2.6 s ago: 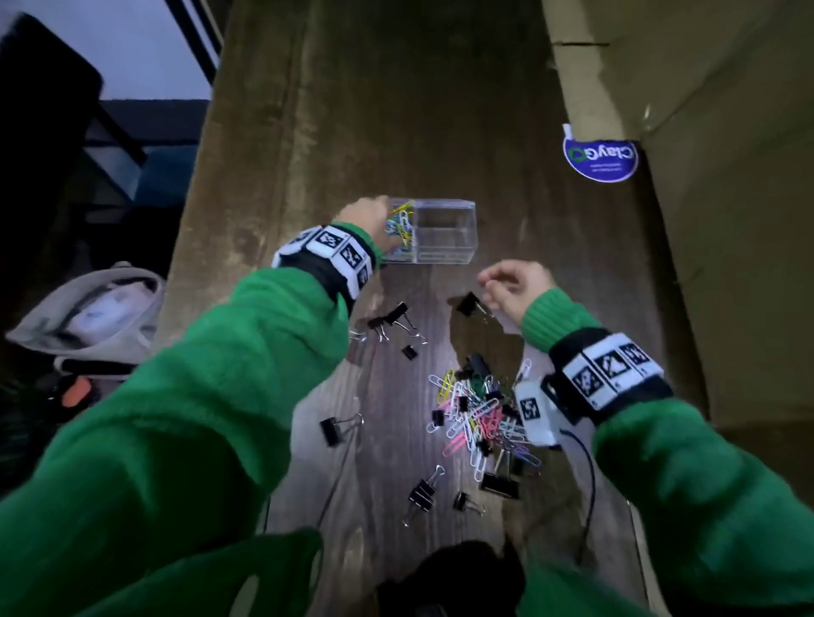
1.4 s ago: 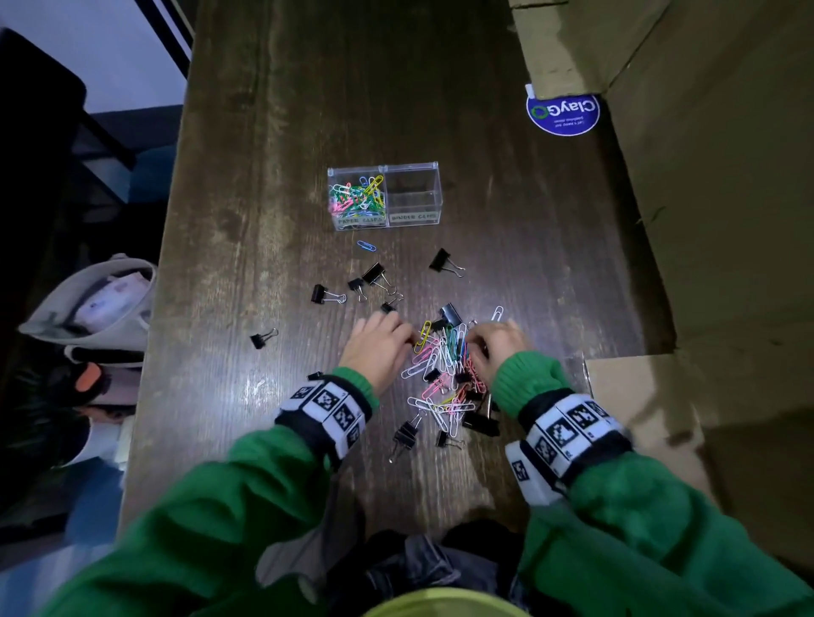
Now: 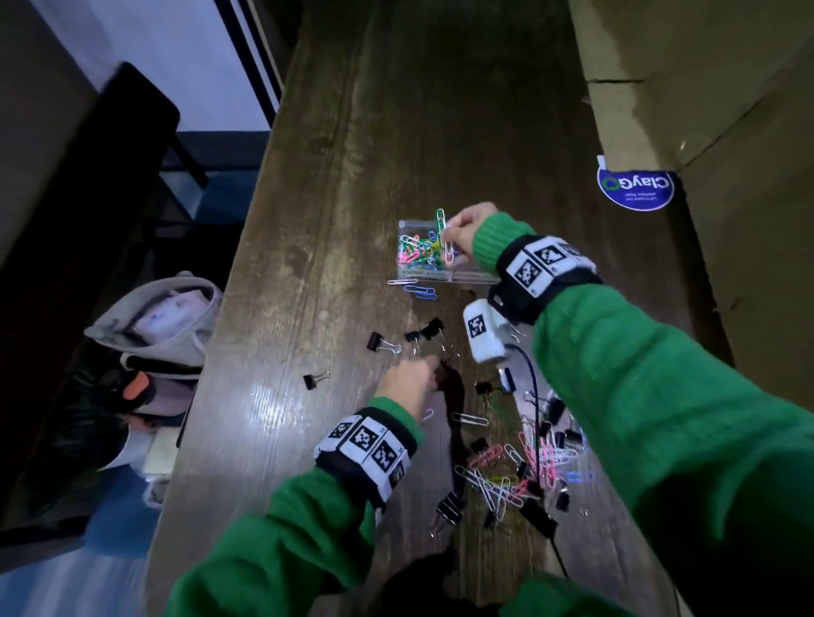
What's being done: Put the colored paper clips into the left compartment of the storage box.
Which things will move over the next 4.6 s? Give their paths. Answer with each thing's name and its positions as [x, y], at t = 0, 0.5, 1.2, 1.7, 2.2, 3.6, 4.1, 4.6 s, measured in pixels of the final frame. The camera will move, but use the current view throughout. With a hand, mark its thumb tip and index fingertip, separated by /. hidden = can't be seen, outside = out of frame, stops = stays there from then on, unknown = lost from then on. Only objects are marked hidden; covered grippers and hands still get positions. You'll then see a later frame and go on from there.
glossy black binder clip: [505, 380] [505, 380] [505, 380] [505, 380] [505, 380] [505, 380] [505, 380] [486, 373]
blue paper clips: [421, 291] [421, 291] [413, 292] [408, 307] [467, 320] [440, 236] hidden hidden
left hand: [427, 382]/[431, 371] [431, 234]/[433, 224] [361, 260]/[374, 255] [392, 299]/[393, 301] [439, 415]/[424, 386] [430, 324]/[436, 302] [433, 253]/[431, 239] [489, 390]/[512, 381]
right hand: [444, 236]/[446, 237] [474, 242]/[455, 239] [440, 302]/[425, 289] [424, 305]/[424, 300] [480, 324]/[468, 313] [441, 241]/[434, 237] [579, 330]/[565, 316] [546, 416]/[545, 387]

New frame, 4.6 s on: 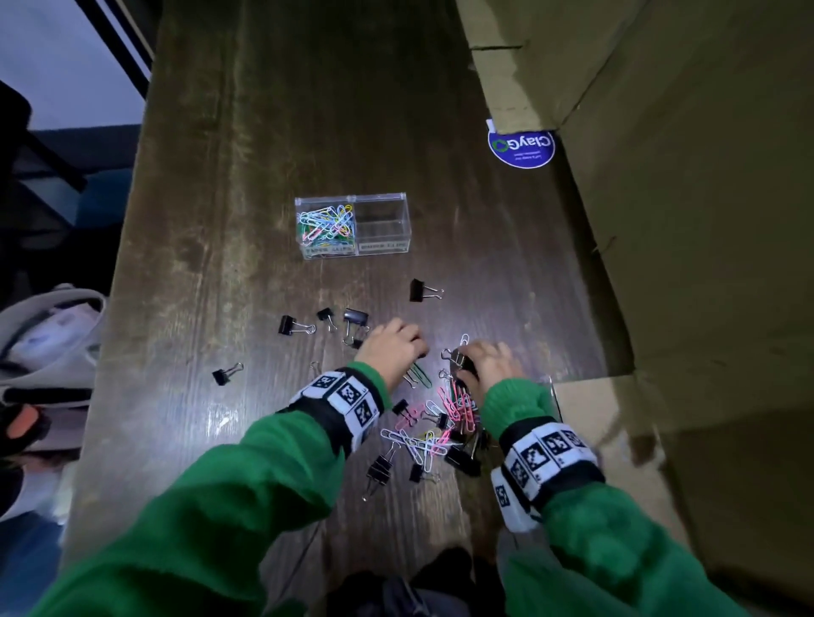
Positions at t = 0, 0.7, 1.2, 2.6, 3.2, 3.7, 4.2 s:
large black binder clip: [466, 364] [461, 370] [460, 308] stops
glossy black binder clip: [399, 338] [375, 332] hidden hidden [375, 332] stops
bunch of pink and white paper clips: hidden hidden hidden [467, 367] [455, 388] [447, 323] [324, 201]
green paper clips: [418, 374] [416, 380] [421, 376] [421, 376] [406, 352] [387, 359] [369, 367]
left hand: [406, 354]/[427, 342] [408, 376]/[409, 353] [388, 363]/[389, 347] [410, 350]/[408, 345] [407, 358]/[401, 359] [407, 378]/[407, 363] [367, 374]/[363, 369]
right hand: [460, 369]/[458, 343] [452, 376]/[455, 366] [443, 347]/[437, 342] [459, 370]/[471, 377] [442, 396]/[447, 392] [439, 330]/[443, 325] [326, 201]/[324, 199]

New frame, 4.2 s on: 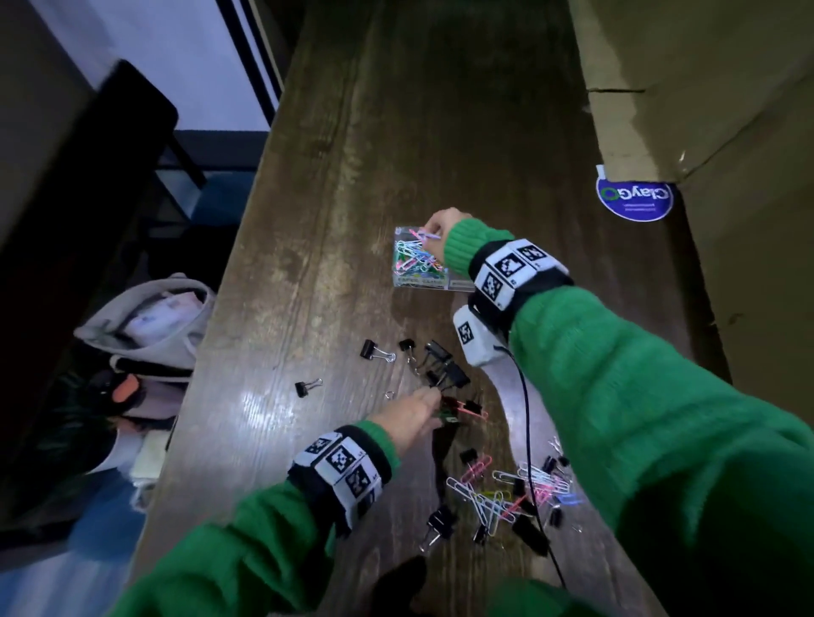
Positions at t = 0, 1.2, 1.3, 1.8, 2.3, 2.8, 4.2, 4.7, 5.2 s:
small black binder clip: hidden [481, 402] [475, 407] [468, 413] [509, 392] stops
small black binder clip: hidden [466, 455] [466, 455] [466, 455] [466, 455] [488, 440] [491, 390] stops
bunch of pink and white paper clips: [426, 235] [412, 248] hidden hidden hidden hidden hidden hidden hidden
green paper clips: [445, 410] [426, 263] hidden hidden hidden hidden hidden hidden hidden
pink paper clips: [471, 411] [471, 408] [472, 414] [464, 419] [456, 424] [457, 477] [494, 485] [502, 473] [464, 458]
bunch of pink paper clips: hidden hidden hidden hidden [474, 472] [493, 455] [585, 486] [509, 518] [515, 492]
left hand: [442, 416]/[437, 409] [469, 402]/[463, 395] [466, 406]/[458, 397] [463, 416]/[452, 398] [447, 416]/[450, 420] [470, 495]/[468, 469] [508, 503]/[502, 488] [511, 485]/[509, 465] [466, 468]/[471, 441]
right hand: [429, 237]/[426, 233] [498, 402]/[488, 395] [518, 396]/[507, 393] [481, 413]/[473, 408] [492, 443]/[483, 442] [505, 459]/[507, 463] [561, 476]/[564, 480] [522, 517]/[519, 488] [520, 503]/[521, 484]

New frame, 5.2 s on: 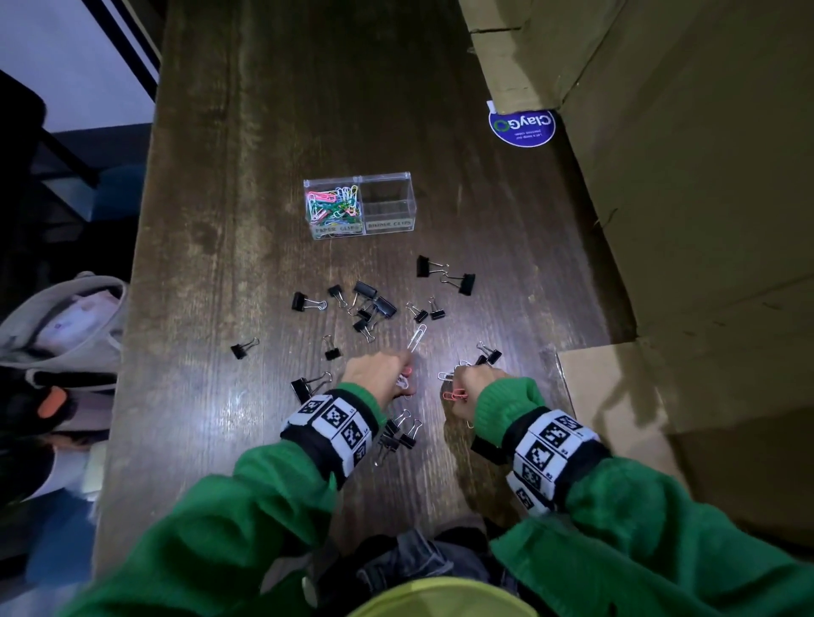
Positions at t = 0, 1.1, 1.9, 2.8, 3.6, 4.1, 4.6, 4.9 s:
pink paper clips: [404, 377] [342, 205] hidden hidden hidden hidden hidden hidden
bunch of pink paper clips: [453, 394] [400, 253] hidden hidden hidden hidden hidden hidden
bunch of mixed paper clips: hidden [478, 369] [478, 369] [491, 391] [492, 391] [486, 372] [503, 374] [542, 374]
left hand: [409, 387]/[410, 364] [344, 211]/[332, 190] [406, 347]/[414, 331] [410, 351]/[415, 344] [467, 412]/[469, 392] [454, 390]/[451, 375] [459, 351]/[459, 344] [478, 372]/[477, 346]
right hand: [458, 402]/[458, 389] [393, 263]/[397, 259] [485, 295]/[468, 292] [513, 391]/[508, 384] [487, 377]/[501, 367] [495, 374]/[500, 356] [506, 379]/[499, 373] [528, 370]/[533, 372]

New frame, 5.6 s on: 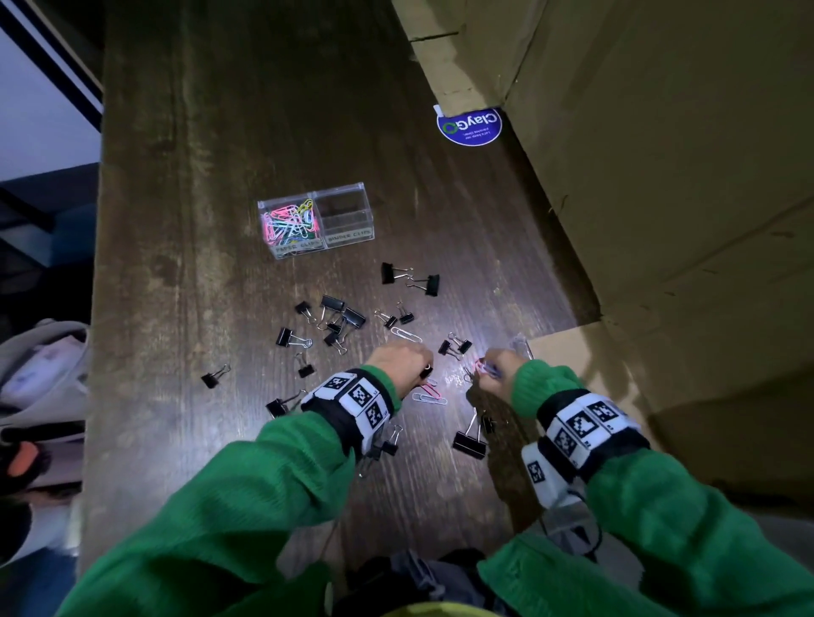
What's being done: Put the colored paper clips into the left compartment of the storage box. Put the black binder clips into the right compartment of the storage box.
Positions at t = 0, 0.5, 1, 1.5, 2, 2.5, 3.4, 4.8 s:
medium black binder clip: [285, 337] [285, 337] [285, 337] [285, 337] [285, 337] [285, 337] [285, 337] [298, 307]
glossy black binder clip: [354, 318] [354, 318] [354, 318] [354, 318] [354, 318] [354, 318] [354, 318] [370, 314]
bunch of mixed paper clips: [483, 369] [424, 319] [445, 396] [441, 394] [375, 271] [291, 222] hidden hidden
pink paper clip: [429, 389] [429, 389] [429, 389] [429, 389] [345, 391] [229, 289] [250, 190] hidden
left hand: [420, 374]/[423, 364] [365, 329]/[374, 332] [403, 339]/[401, 324] [395, 382]/[394, 371] [377, 404]/[379, 394] [312, 329]/[307, 332] [292, 223]/[278, 206] [274, 307]/[288, 299]
right hand: [481, 379]/[484, 376] [437, 322]/[425, 323] [447, 382]/[439, 391] [429, 404]/[437, 394] [368, 273]/[373, 275] [303, 193]/[300, 181] [436, 376]/[439, 373] [381, 278]/[376, 300]

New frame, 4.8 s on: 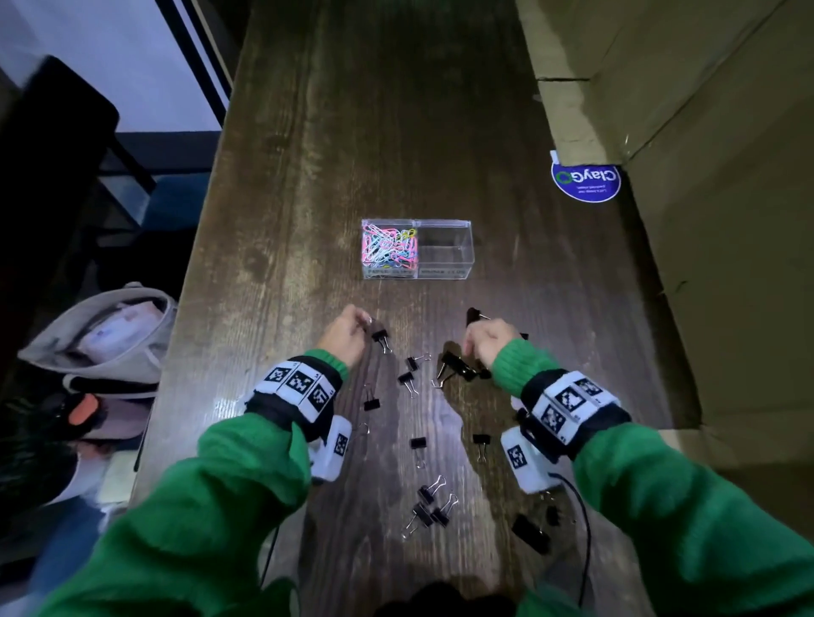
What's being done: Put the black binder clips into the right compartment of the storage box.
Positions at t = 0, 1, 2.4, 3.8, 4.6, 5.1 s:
large black binder clip: [474, 317] [474, 317] [474, 317] [468, 365] [465, 295] [463, 247]
left hand: [355, 330]/[370, 324] [390, 351]/[372, 338] [419, 376]/[441, 348] [430, 370]/[431, 351] [448, 242]/[447, 226] [358, 400]/[349, 389]
right hand: [472, 328]/[464, 351] [438, 325]/[439, 299] [515, 368]/[504, 335] [466, 357]/[457, 334] [482, 418]/[476, 401] [459, 252]/[459, 243]

